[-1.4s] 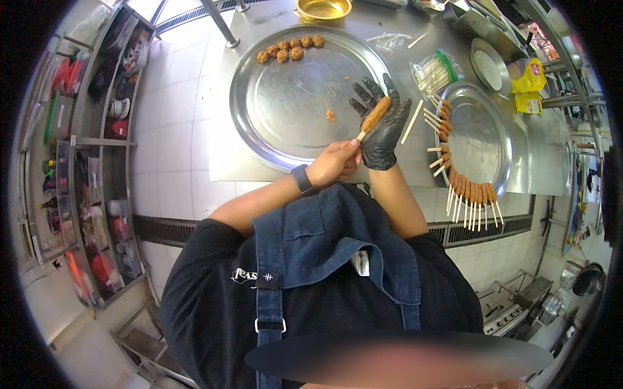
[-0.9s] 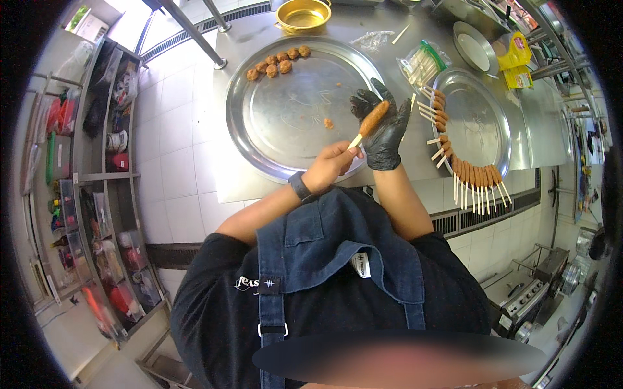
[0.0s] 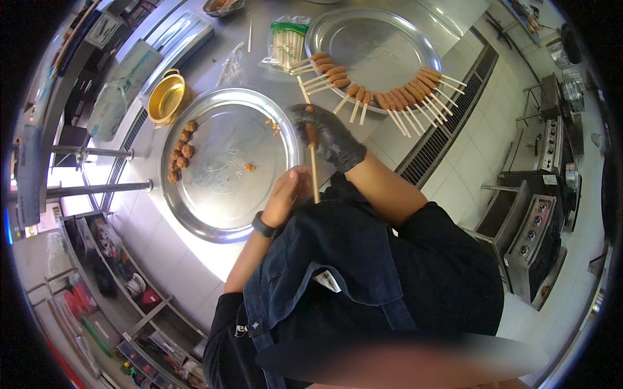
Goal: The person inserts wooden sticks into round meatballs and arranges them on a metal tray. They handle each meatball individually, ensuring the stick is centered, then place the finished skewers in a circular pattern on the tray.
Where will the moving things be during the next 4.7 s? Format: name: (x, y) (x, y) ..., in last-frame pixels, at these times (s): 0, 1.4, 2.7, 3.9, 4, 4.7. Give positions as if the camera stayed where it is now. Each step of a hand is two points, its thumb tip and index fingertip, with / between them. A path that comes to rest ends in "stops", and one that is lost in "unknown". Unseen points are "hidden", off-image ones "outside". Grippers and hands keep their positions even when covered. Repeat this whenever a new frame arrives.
shaped meat skewer on wooden stick: (312, 149) (433, 67) hidden (432, 69) stops
flat wooden stick: (305, 92) (306, 100) (227, 286) (244, 182) (247, 181) (245, 162)
orange-brown meatball: (191, 125) (191, 125) (191, 125) (255, 164) (255, 164) (235, 154)
left hand: (294, 170)/(311, 169) (320, 123)/(314, 128) (236, 279)/(237, 279) (251, 204)/(262, 203) (253, 202)/(264, 202) (262, 185)/(264, 178)
right hand: (308, 109)/(293, 108) (426, 65)/(423, 60) (198, 124)/(190, 117) (263, 139)/(250, 144) (265, 137)/(251, 142) (235, 127)/(219, 135)

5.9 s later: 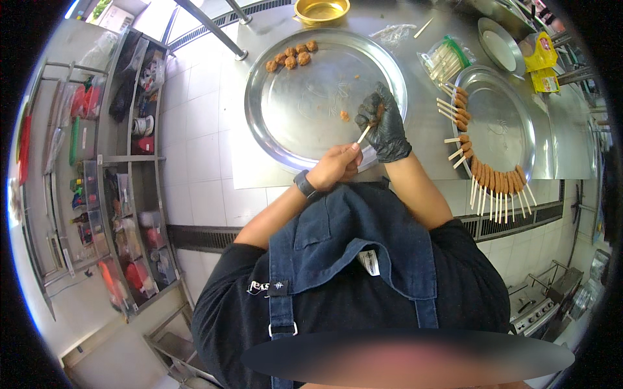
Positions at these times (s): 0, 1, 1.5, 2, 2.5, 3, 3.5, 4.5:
flat wooden stick: (368, 129) (370, 128) (379, 120) (400, 134) (384, 133) (328, 130) (327, 146) (364, 124)
orange-brown meatball: (379, 112) (376, 111) (387, 100) (406, 111) (391, 117) (335, 115) (339, 133) (371, 105)
left hand: (356, 145)/(357, 163) (362, 143)/(363, 160) (374, 140)/(378, 157) (395, 150)/(395, 162) (375, 151)/(381, 164) (319, 146)/(325, 160) (311, 154)/(310, 175) (356, 138)/(363, 153)
right hand: (380, 82)/(375, 96) (379, 88)/(360, 89) (377, 105)/(369, 95) (423, 93)/(412, 102) (396, 90)/(387, 98) (346, 84)/(333, 84) (359, 95)/(330, 98) (364, 94)/(358, 87)

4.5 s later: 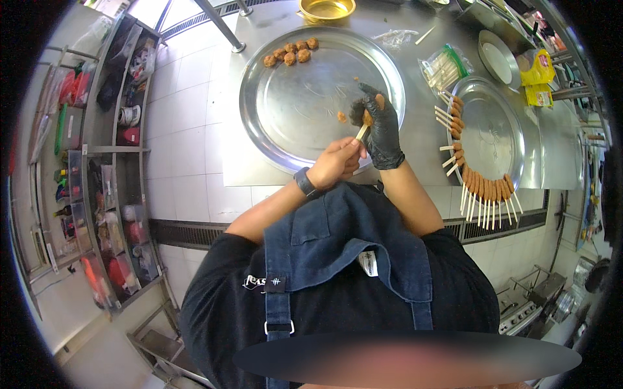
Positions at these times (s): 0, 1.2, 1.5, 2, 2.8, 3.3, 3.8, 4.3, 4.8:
flat wooden stick: (365, 127) (355, 129) (358, 128) (359, 128) (358, 131) (361, 133) (361, 131) (359, 129) (352, 130)
orange-brown meatball: (374, 109) (370, 108) (369, 108) (364, 111) (371, 108) (371, 112) (371, 117) (368, 111) (360, 111)
left hand: (356, 141)/(362, 156) (349, 145)/(348, 164) (350, 142)/(350, 163) (351, 142)/(351, 163) (354, 146)/(352, 163) (354, 145)/(354, 166) (357, 146)/(356, 162) (353, 143)/(346, 163) (342, 141)/(338, 167)
right hand: (368, 98)/(362, 89) (373, 88)/(366, 95) (362, 97)/(352, 85) (362, 93)/(356, 94) (365, 90)/(353, 87) (372, 90)/(369, 101) (386, 92)/(364, 86) (383, 90)/(359, 88) (380, 89)/(350, 78)

